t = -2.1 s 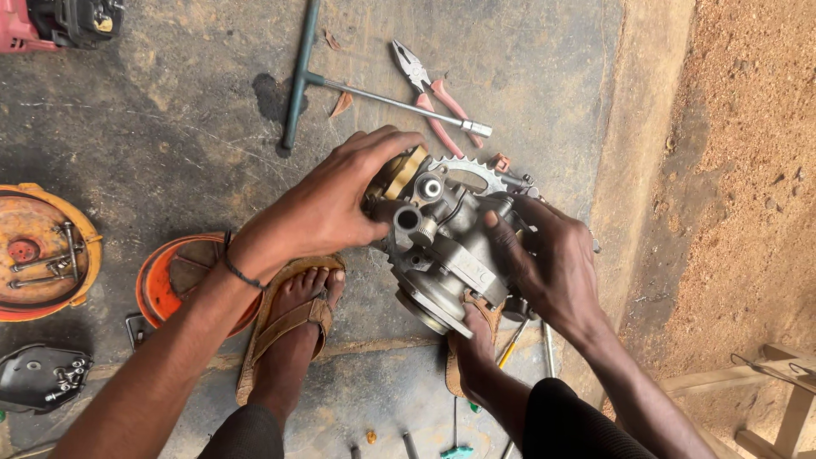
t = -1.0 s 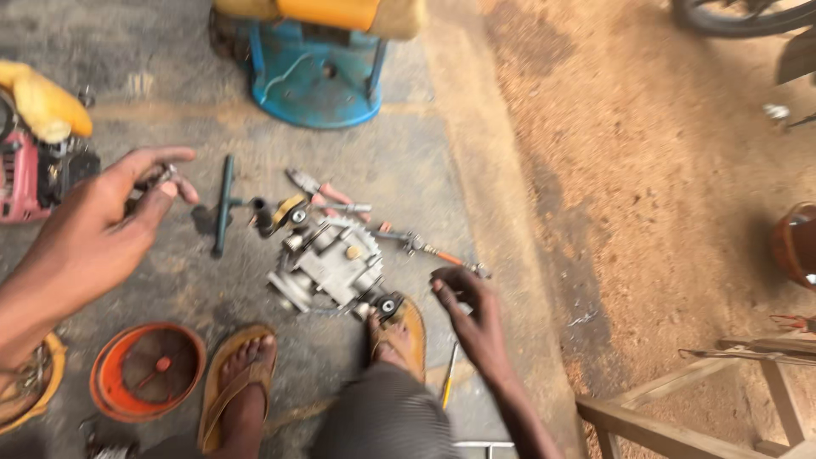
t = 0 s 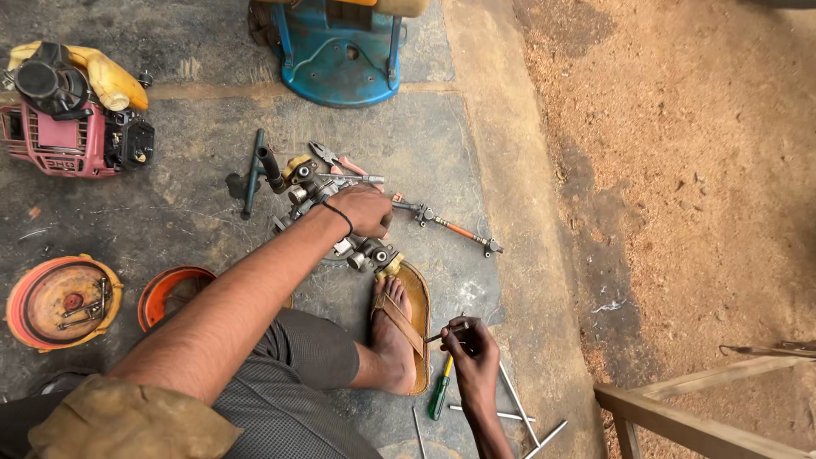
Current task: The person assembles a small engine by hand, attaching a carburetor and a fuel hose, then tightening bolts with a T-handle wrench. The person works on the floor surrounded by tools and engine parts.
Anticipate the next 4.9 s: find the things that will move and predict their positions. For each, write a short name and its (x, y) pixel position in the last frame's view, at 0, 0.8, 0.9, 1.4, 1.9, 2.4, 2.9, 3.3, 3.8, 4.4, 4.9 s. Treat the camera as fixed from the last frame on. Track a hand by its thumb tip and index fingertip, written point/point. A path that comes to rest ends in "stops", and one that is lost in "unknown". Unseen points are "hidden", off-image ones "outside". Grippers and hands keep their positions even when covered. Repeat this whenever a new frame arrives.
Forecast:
silver metal pump assembly with brass ends: (326, 214) (327, 210) (329, 208) (326, 194) (327, 196) (327, 193) (327, 195) (329, 190) (329, 188) (324, 189) (324, 183)
long steel bolt: (442, 334) (417, 258) (411, 258) (406, 250) (399, 249) (401, 252) (398, 243) (396, 236) (400, 236) hidden hidden
left hand: (380, 238)/(381, 225) (378, 226)/(383, 211) (379, 222)/(384, 211) (394, 239)/(380, 230) (392, 240)/(390, 224) (391, 222)/(390, 211) (362, 213)/(375, 209) (363, 205)/(374, 207) (363, 199)/(372, 206) (363, 199)/(370, 203) (361, 208)/(372, 197)
right hand: (444, 331)/(449, 326) (426, 267)/(425, 259) (423, 268)/(423, 260) (417, 260)/(411, 254) (403, 258)/(403, 261) (398, 257)/(403, 255) (408, 242)/(401, 258) (407, 235)/(402, 244) (408, 226)/(398, 249) (404, 221)/(398, 246) (400, 225)/(393, 242)

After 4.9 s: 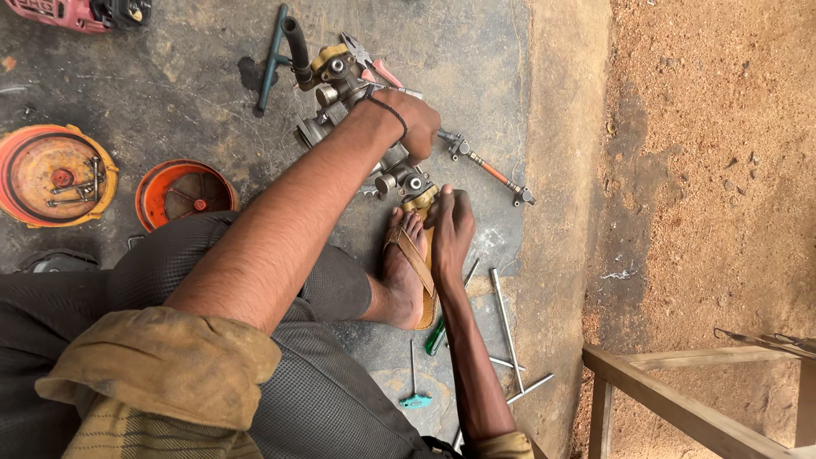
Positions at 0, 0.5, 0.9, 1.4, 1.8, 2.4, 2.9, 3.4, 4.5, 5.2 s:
silver metal pump assembly with brass ends: (365, 125) (375, 140) (387, 158) (406, 181) (396, 168) (388, 170) (398, 178) (398, 161) (401, 155) (392, 144)
long steel bolt: hidden hidden hidden (115, 195) (80, 167) (211, 242) (460, 322) (451, 251) (438, 235) (435, 219)
left hand: (406, 164)/(418, 152) (429, 145)/(440, 132) (182, 78)/(191, 53) (116, 203)/(110, 200) (85, 185)/(81, 181) (172, 252)/(185, 217) (455, 320)/(454, 309) (427, 221)/(432, 232) (423, 205)/(428, 207) (424, 204)/(426, 208)
right hand: (447, 191)/(435, 209) (443, 200)/(437, 213) (464, 216)/(452, 236) (461, 228)/(449, 234) (462, 227)/(442, 234) (465, 223)/(450, 250) (473, 330)/(465, 320) (471, 272)/(469, 264) (445, 228)/(451, 230) (439, 223)/(427, 236)

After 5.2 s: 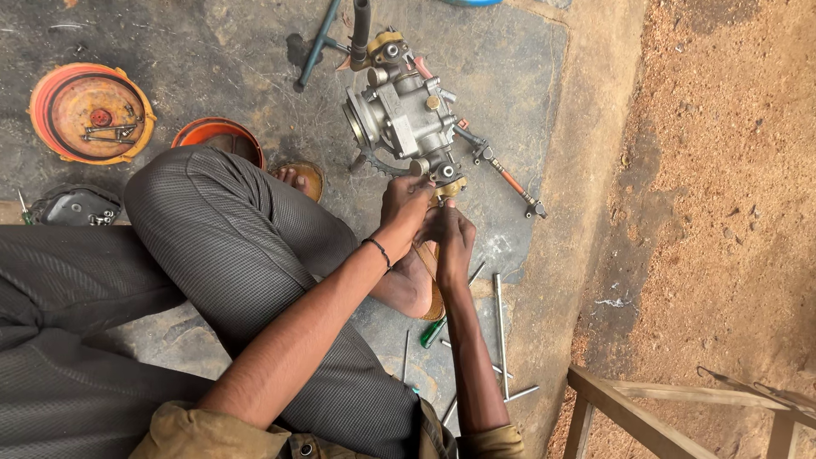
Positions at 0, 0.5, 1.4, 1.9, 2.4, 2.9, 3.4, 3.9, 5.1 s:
long steel bolt: (440, 200) (447, 203) (441, 200) (443, 201) (442, 205) (440, 206) (440, 209) hidden (455, 212)
left hand: (431, 186)/(432, 191) (437, 185)/(442, 193) (434, 182)/(432, 189) (435, 185)/(426, 184) (433, 187)/(432, 185) (432, 190)/(428, 182) stops
right hand: (444, 205)/(430, 216) (441, 209)/(439, 218) (445, 212)/(443, 213) (444, 212)/(440, 212) (440, 215)/(439, 215) (441, 216)/(440, 217) (442, 214)/(439, 216) (447, 206)/(438, 214) (463, 207)/(446, 214)

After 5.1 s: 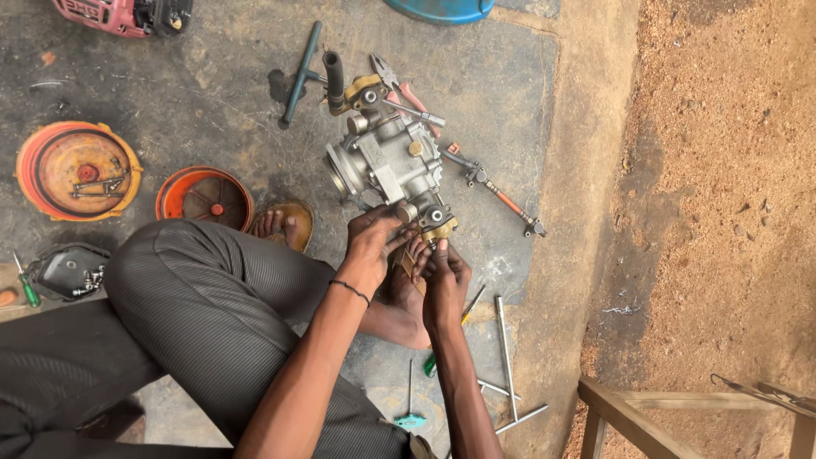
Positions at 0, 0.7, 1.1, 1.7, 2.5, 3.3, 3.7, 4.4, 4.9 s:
silver metal pump assembly with brass ends: (394, 159) (378, 146) (370, 142) (367, 140) (374, 150) (375, 148) (374, 154) stops
long steel bolt: (432, 244) (428, 236) (423, 235) (416, 232) (419, 235) (417, 229) hidden hidden hidden
left hand: (398, 220)/(401, 205) (412, 200)/(409, 202) (407, 193)/(401, 197) (383, 198)/(395, 201) (389, 208)/(395, 204) (391, 200)/(392, 204) stops
right hand: (440, 240)/(424, 246) (431, 250)/(435, 244) (428, 248)/(433, 240) (418, 241)/(424, 237) (419, 245)/(424, 243) (420, 234)/(415, 237) stops

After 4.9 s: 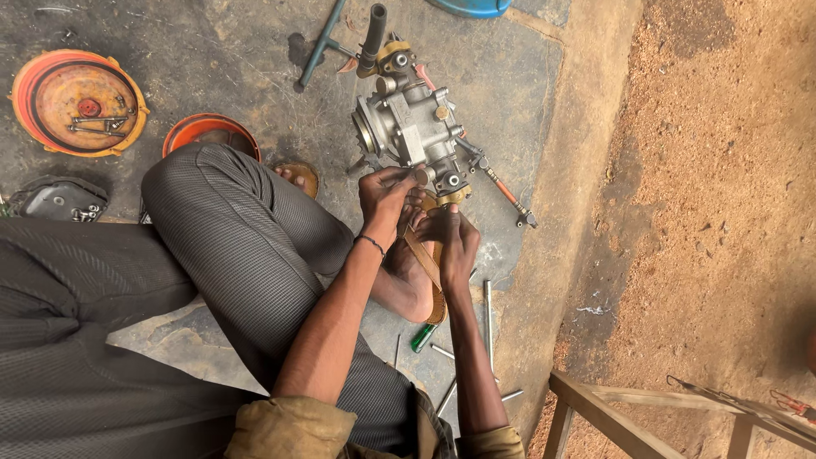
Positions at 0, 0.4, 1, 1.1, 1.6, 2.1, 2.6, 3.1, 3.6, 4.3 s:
silver T-handle socket wrench: (488, 339) (488, 339) (488, 339) (488, 339) (488, 339) (490, 331) (525, 323) (486, 299) (484, 290) (477, 292)
left hand: (420, 174)/(419, 175) (421, 174)/(419, 174) (420, 175)/(418, 176) (420, 175)/(417, 176) (415, 174)/(414, 180) (449, 227)/(447, 249) (493, 312)/(512, 297) (478, 308)/(471, 307) (488, 320)/(475, 318) (480, 325)/(482, 329)
right hand: (446, 209)/(433, 216) (444, 208)/(433, 211) (443, 205)/(426, 212) (445, 209)/(438, 212) (445, 204)/(431, 212) (489, 345)/(497, 342) (512, 346)/(517, 343) (542, 373)/(510, 338) (506, 360)/(498, 351) (524, 356)/(491, 349)

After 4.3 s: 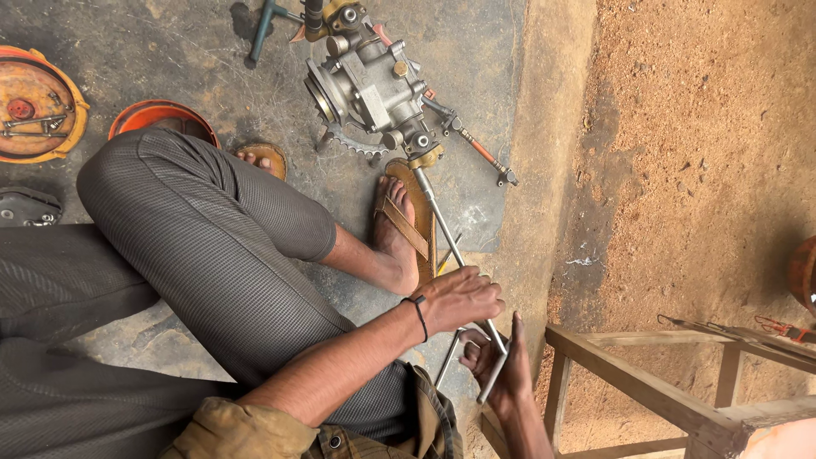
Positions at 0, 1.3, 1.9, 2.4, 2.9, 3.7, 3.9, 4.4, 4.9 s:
silver metal pump assembly with brass ends: (376, 87) (376, 87) (376, 87) (376, 87) (376, 87) (376, 87) (376, 87) (391, 80) (383, 85)
silver T-handle socket wrench: (460, 261) (462, 252) (460, 252) (464, 248) (466, 251) (464, 245) stops
left hand: (467, 294)/(469, 298) (470, 287)/(480, 292) (471, 283)/(482, 288) (473, 280)/(480, 285) (473, 278)/(484, 281) (470, 275)/(472, 280) (470, 279)/(477, 282) (472, 276)/(477, 281) (476, 267)/(475, 274)
right hand: (513, 320)/(480, 318) (501, 350)/(518, 346) (495, 348)/(515, 335) (513, 338)/(509, 333) (514, 339)/(508, 336) (518, 335)/(513, 336) (482, 340)/(515, 316) (519, 319)/(487, 319) (504, 351)/(500, 313)

